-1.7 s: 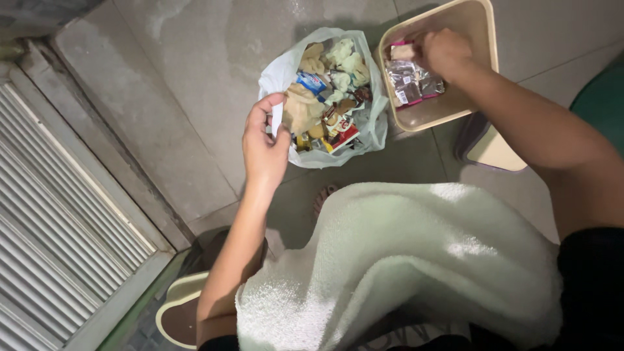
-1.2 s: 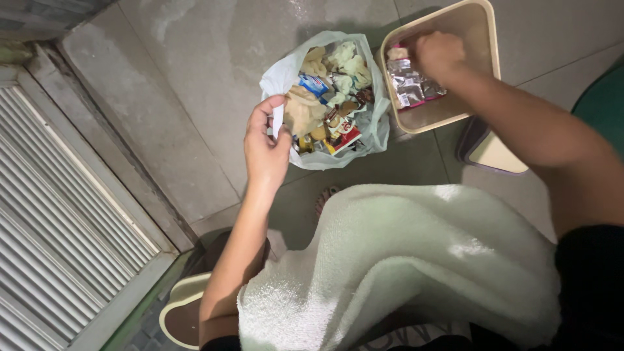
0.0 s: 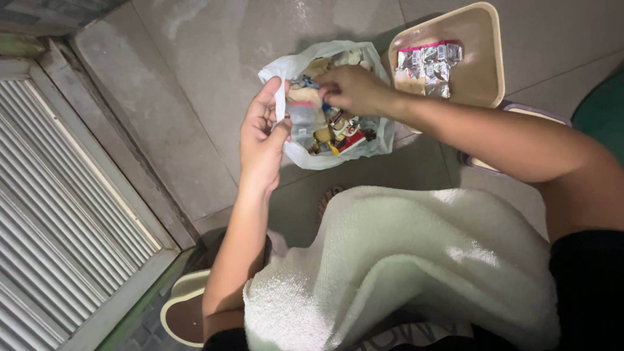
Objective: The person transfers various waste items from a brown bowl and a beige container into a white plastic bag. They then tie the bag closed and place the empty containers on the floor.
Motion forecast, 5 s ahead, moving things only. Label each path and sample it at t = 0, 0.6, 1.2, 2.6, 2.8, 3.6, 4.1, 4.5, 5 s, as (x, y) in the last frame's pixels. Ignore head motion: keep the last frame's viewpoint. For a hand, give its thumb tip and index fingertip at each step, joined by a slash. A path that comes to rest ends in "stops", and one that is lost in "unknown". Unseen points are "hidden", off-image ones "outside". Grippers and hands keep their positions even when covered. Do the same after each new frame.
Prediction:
silver foil wrapper with pink edges: (427, 68) (427, 68) (427, 68) (427, 68) (427, 68) (426, 83) (446, 81) (471, 128) (318, 112)
crumpled beige tissue: (304, 98) (316, 107) (316, 107) (316, 107) (316, 107) (316, 107) (316, 107) (316, 107) hidden
left hand: (289, 123)/(278, 80) (302, 130)/(294, 90) (306, 132)/(300, 92) (303, 130)/(293, 89) (304, 132)/(296, 92) (303, 133)/(295, 93) (298, 130)/(291, 88) (290, 129)/(285, 84) (280, 131)/(275, 86)
right hand: (322, 95)/(315, 83) (418, 83)/(415, 77) (405, 93)/(405, 86) (413, 70)/(410, 61) (417, 71)/(417, 56) (413, 72)/(413, 75) (439, 68)/(438, 62) (433, 65)/(438, 59) (312, 109)/(301, 89)

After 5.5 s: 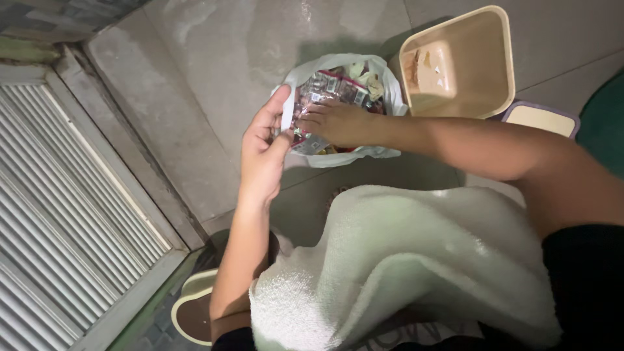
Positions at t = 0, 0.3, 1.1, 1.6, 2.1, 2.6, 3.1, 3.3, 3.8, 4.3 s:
white plastic bag: (339, 110) (340, 110) (345, 101) (345, 101) (345, 103) (344, 106) (347, 108) (350, 112) (345, 115) (298, 149)
beige square bin: (457, 66) (457, 66) (457, 66) (457, 66) (457, 66) (457, 66) (458, 72) (456, 72) (463, 49) (388, 134)
silver foil wrapper with pink edges: (330, 99) (330, 98) (342, 92) stops
brown stained scrap: (413, 70) (413, 70) (409, 67) (411, 69) (422, 66) (336, 117) stops
left hand: (291, 136)/(286, 91) (292, 137)/(289, 91) (302, 139)/(301, 96) (302, 137)/(299, 94) (303, 133)/(288, 87) (303, 132)/(287, 84) (305, 128)/(283, 78) (309, 125)/(287, 73) (293, 115)/(267, 63) (264, 114)/(247, 83)
right hand: (318, 135)/(302, 127) (341, 128)/(322, 130) (408, 70)/(416, 65) (412, 76)/(420, 71) (440, 72)/(444, 66) (386, 100)/(374, 82) (499, 79)/(538, 34) (485, 88)/(484, 88) (508, 75)/(537, 17) (420, 83)/(466, 62)

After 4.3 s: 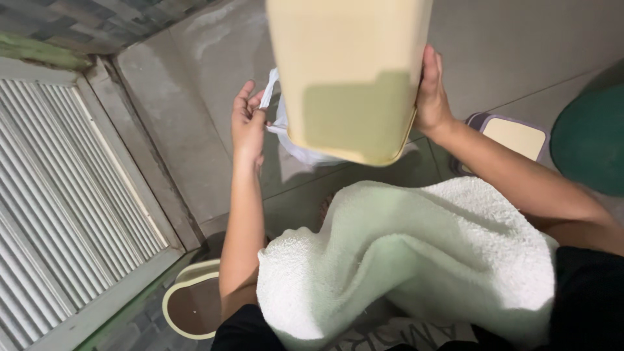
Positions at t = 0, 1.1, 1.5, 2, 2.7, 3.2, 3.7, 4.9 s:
white plastic bag: (293, 144) (332, 112) (335, 111) (334, 114) (341, 107) (345, 124) (348, 124) (352, 125)
beige square bin: (349, 78) (447, 54) (450, 58) (450, 50) stops
left hand: (263, 110)/(250, 83) (281, 114)/(272, 92) (283, 113)/(277, 104) (277, 106)/(272, 108) (294, 126)/(282, 91) (364, 138)/(359, 89) (352, 98)/(357, 96) (344, 120)/(347, 116)
right hand: (396, 82)/(426, 55) (442, 102)/(434, 98) (438, 103)/(430, 107) (382, 137)/(384, 137) (402, 102)/(406, 90) (352, 123)/(351, 109) (360, 98)/(355, 84) (354, 105)/(354, 108)

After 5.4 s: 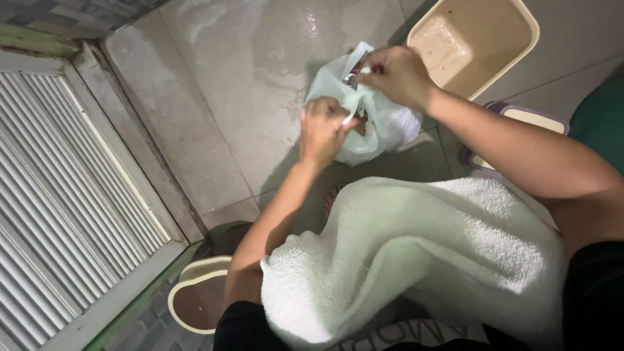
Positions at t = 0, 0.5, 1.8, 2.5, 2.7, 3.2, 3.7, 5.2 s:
white plastic bag: (363, 109) (361, 106) (356, 102) (355, 105) (354, 104) (354, 105) (354, 99) (374, 101)
cream swing lid with purple rim: (517, 132) (517, 132) (517, 132) (517, 132) (517, 132) (517, 132) (517, 132) (511, 144)
left hand: (355, 123)/(348, 117) (339, 162)/(336, 159) (364, 84)/(340, 64) (355, 84)/(348, 83) (350, 84)/(352, 83) (340, 102)/(347, 94) (352, 120)/(356, 115) (474, 155)/(467, 129)
right hand: (360, 80)/(365, 72) (384, 49)/(393, 46) (364, 72)/(365, 64) (360, 83)/(362, 76) (362, 101)/(359, 94) (352, 93)/(340, 82) (349, 79)/(346, 73) (546, 162)/(557, 145)

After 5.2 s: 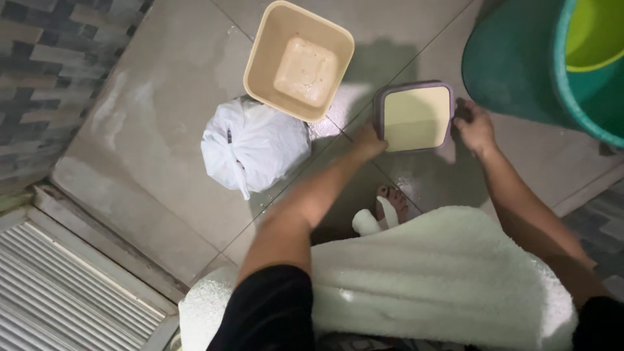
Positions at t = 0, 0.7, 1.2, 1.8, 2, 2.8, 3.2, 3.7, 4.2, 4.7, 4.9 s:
beige square bin: (299, 61) (299, 61) (299, 61) (299, 61) (299, 61) (310, 102) (310, 93) (313, 98) (318, 95) hidden hidden
cream swing lid with purple rim: (415, 118) (433, 109) (407, 65) (322, 49) (302, 59) (309, 56) (313, 53) (311, 53) (319, 44) (253, 30) (131, 100)
left hand: (389, 141)/(375, 118) (406, 140)/(382, 109) (372, 119)/(337, 72) (274, 30)/(270, 20) (259, 45)/(258, 27) (270, 52)/(264, 31) (279, 58)/(268, 33) (280, 65)/(267, 39) (281, 79)/(282, 65) (223, 102)/(217, 76) (150, 171)/(132, 135)
right hand: (457, 120)/(461, 99) (460, 124)/(466, 110) (442, 88)/(445, 57) (350, 81)/(352, 77) (336, 85)/(342, 71) (344, 74)/(350, 60) (350, 64)/(352, 53) (342, 75)/(350, 63) (355, 69)/(356, 70) (330, 45)/(338, 39) (252, 105)/(263, 76)

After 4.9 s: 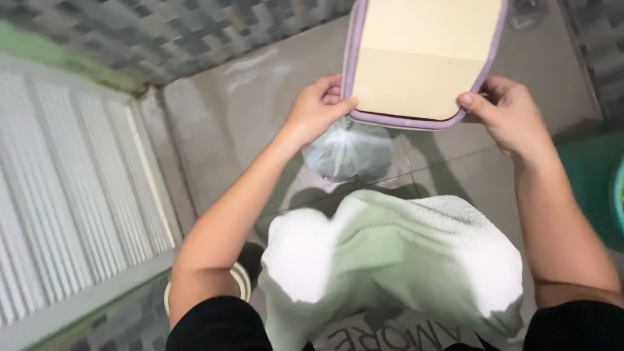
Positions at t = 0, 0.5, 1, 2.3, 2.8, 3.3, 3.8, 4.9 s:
cream swing lid with purple rim: (424, 54) (128, 324) outside outside outside outside outside outside
left hand: (354, 103)/(343, 79) (171, 286)/(146, 257) outside outside outside outside outside outside
right hand: (463, 95)/(461, 87) (273, 207)/(262, 167) outside outside/(234, 350) (238, 342)/(228, 331) outside/(265, 338) outside outside

